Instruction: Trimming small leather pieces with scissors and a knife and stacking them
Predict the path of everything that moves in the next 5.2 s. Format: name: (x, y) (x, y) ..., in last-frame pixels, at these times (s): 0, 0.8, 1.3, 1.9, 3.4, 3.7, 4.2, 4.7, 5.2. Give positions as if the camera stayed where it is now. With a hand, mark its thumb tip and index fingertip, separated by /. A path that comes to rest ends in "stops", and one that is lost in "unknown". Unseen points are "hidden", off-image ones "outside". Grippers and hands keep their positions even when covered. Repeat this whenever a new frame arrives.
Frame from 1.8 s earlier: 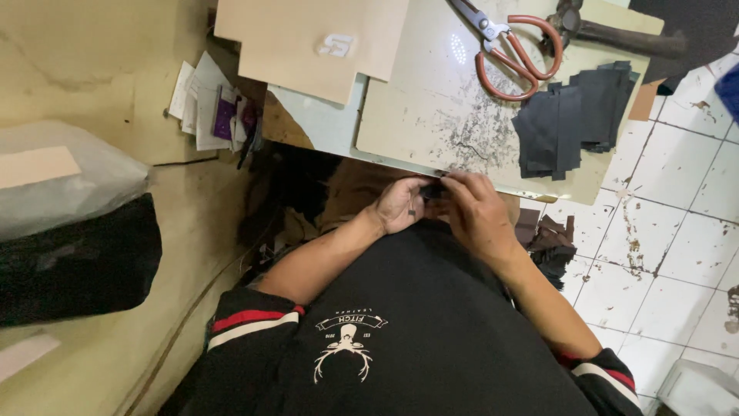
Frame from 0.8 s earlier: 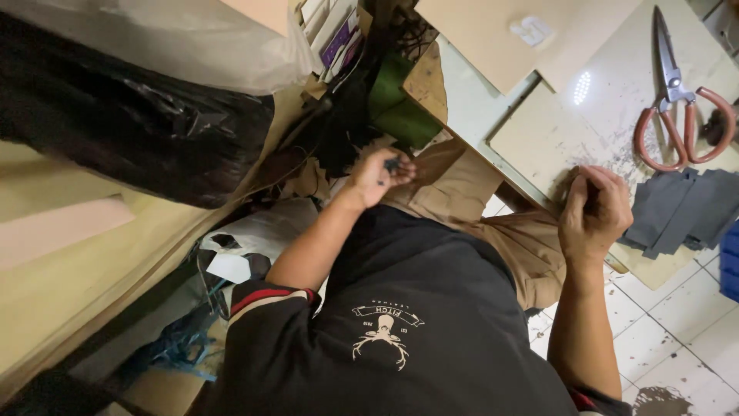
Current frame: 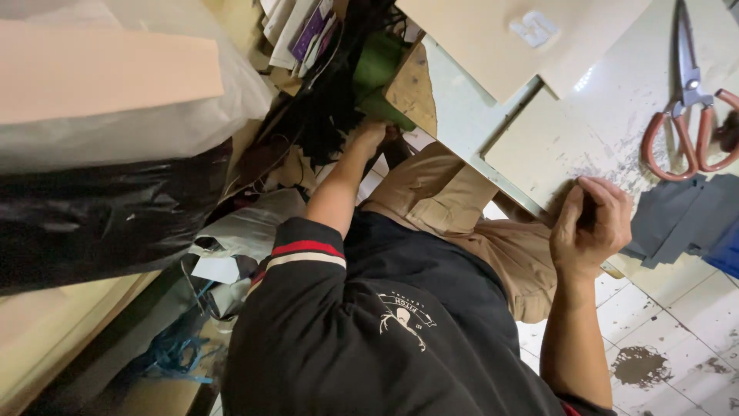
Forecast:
stack of black leather pieces: (664, 222) (664, 222) (664, 222) (664, 222) (664, 222) (664, 222) (663, 227) (644, 207) (648, 207)
left hand: (392, 125)/(393, 126) (380, 107)/(383, 97) (450, 60)/(455, 51) (453, 82)/(454, 73) (462, 152)/(448, 155) (490, 232)/(483, 228) (617, 239)/(652, 229) (629, 239)/(653, 222) (632, 240)/(656, 223)
right hand: (586, 187)/(582, 183) (595, 181)/(596, 177) (580, 185)/(587, 177) (583, 183)/(590, 175) (576, 190)/(587, 179) (583, 212)/(592, 204) (695, 233)/outside (634, 216)/(668, 216) (635, 218)/(676, 215)

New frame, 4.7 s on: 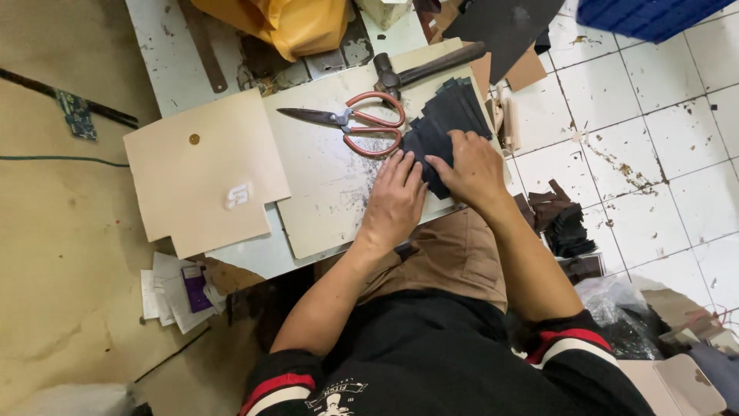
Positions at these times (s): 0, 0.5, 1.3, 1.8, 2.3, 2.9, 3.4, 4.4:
stack of black leather pieces: (428, 153) (426, 152) (432, 153) (425, 155) (416, 177) (416, 172) (410, 180) (409, 170)
stack of black leather pieces: (460, 109) (460, 109) (460, 109) (460, 109) (460, 109) (460, 109) (460, 109) (445, 122)
left hand: (426, 185)/(421, 164) (428, 184)/(422, 163) (427, 184)/(422, 164) (421, 188)/(419, 168) (417, 174)/(411, 164) (402, 178)/(398, 177) (400, 178)/(403, 170) (403, 158)/(402, 146)
right hand: (431, 162)/(452, 136) (427, 165)/(446, 135) (431, 170)/(452, 148) (419, 172)/(435, 155) (427, 188)/(436, 171) (432, 176)/(430, 150) (423, 182)/(425, 160) (440, 131)/(468, 102)

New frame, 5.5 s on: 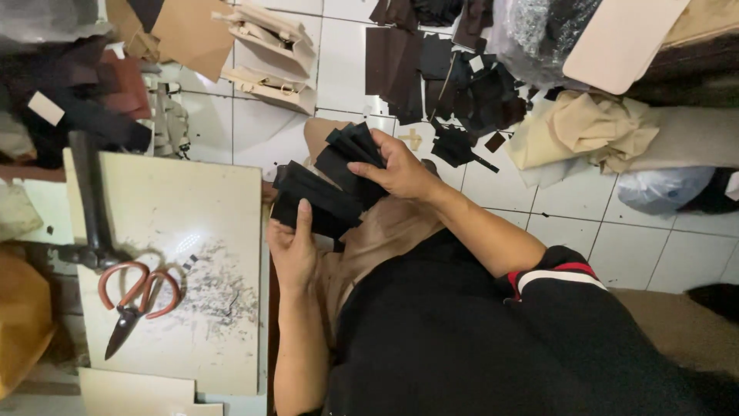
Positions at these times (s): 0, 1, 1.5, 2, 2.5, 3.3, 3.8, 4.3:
stack of black leather pieces: (314, 202) (401, 133) (400, 137) (405, 130) (409, 70) outside outside outside
stack of black leather pieces: (352, 159) (471, 110) (461, 116) (456, 113) (444, 56) (470, 2) (473, 15) hidden
left hand: (302, 209)/(301, 195) (398, 121)/(388, 123) (397, 122)/(392, 123) (399, 111)/(397, 116) (408, 50)/(404, 56) outside outside outside
right hand: (349, 167)/(346, 140) (467, 106)/(475, 95) (456, 112)/(464, 101) (451, 107)/(458, 95) (439, 50)/(447, 43) (466, 2)/(475, 1) (475, 6)/(487, 3) unknown

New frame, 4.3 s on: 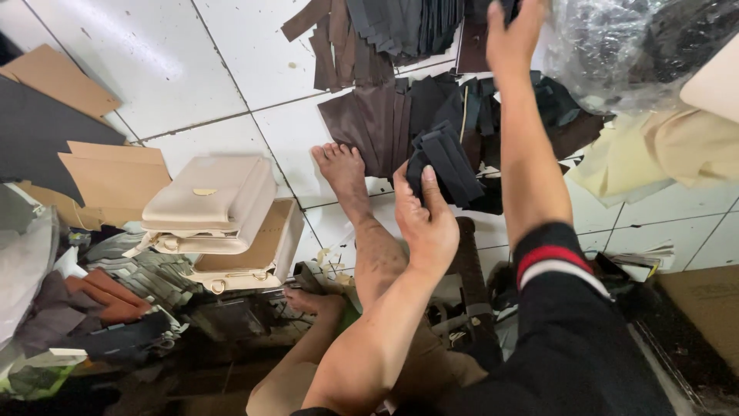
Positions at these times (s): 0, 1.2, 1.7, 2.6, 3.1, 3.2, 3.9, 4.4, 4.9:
stack of dark leather pieces with tabs: (488, 196) (488, 196) (488, 196) (482, 196) (479, 195) (479, 196) (471, 214) (485, 260) outside
left hand: (425, 174)/(422, 166) (558, 236)/(573, 215) (598, 294)/(626, 267) (548, 315)/(548, 326) (555, 310)/(563, 299) (554, 309)/(562, 299) (543, 315)/(545, 320) (479, 301)/(468, 294) outside

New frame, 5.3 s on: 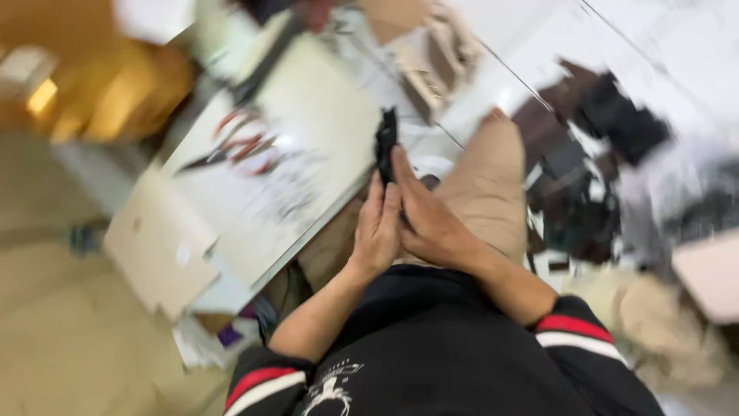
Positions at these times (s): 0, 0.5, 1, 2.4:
stack of dark leather pieces with tabs: (386, 144) (186, 229) (227, 218) (248, 199)
red-handled scissors: (225, 154) (225, 154) (232, 157) (250, 140)
left hand: (390, 191)/(382, 165) (213, 215)/(247, 209) (248, 210)/(229, 195) (231, 221)/(231, 220)
right hand: (393, 226)/(393, 155) (253, 243)/(239, 211) (259, 152)/(230, 143) (281, 167)/(250, 134)

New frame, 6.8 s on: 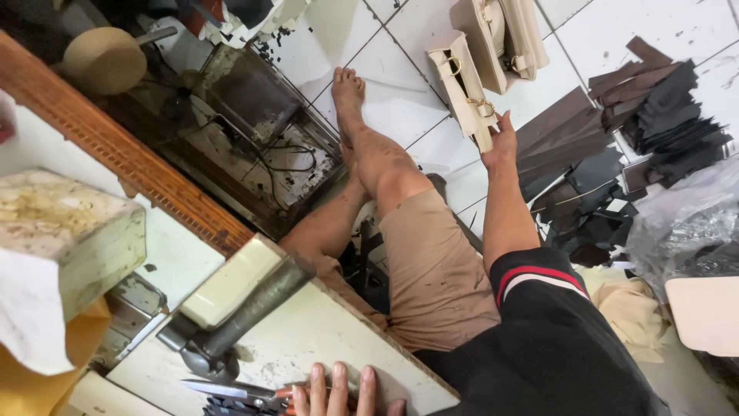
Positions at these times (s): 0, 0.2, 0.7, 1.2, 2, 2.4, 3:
red-handled scissors: (266, 396) (266, 396) (266, 396) (266, 398) outside outside outside
cream handbag with open tan side: (464, 92) (465, 109) (465, 109) (465, 109) hidden hidden hidden
left hand: (402, 402)/(372, 369) (404, 400)/(378, 364) outside outside outside outside outside
right hand: (509, 110)/(490, 111) (518, 110)/(499, 113) (479, 252)/(484, 233) outside outside outside outside

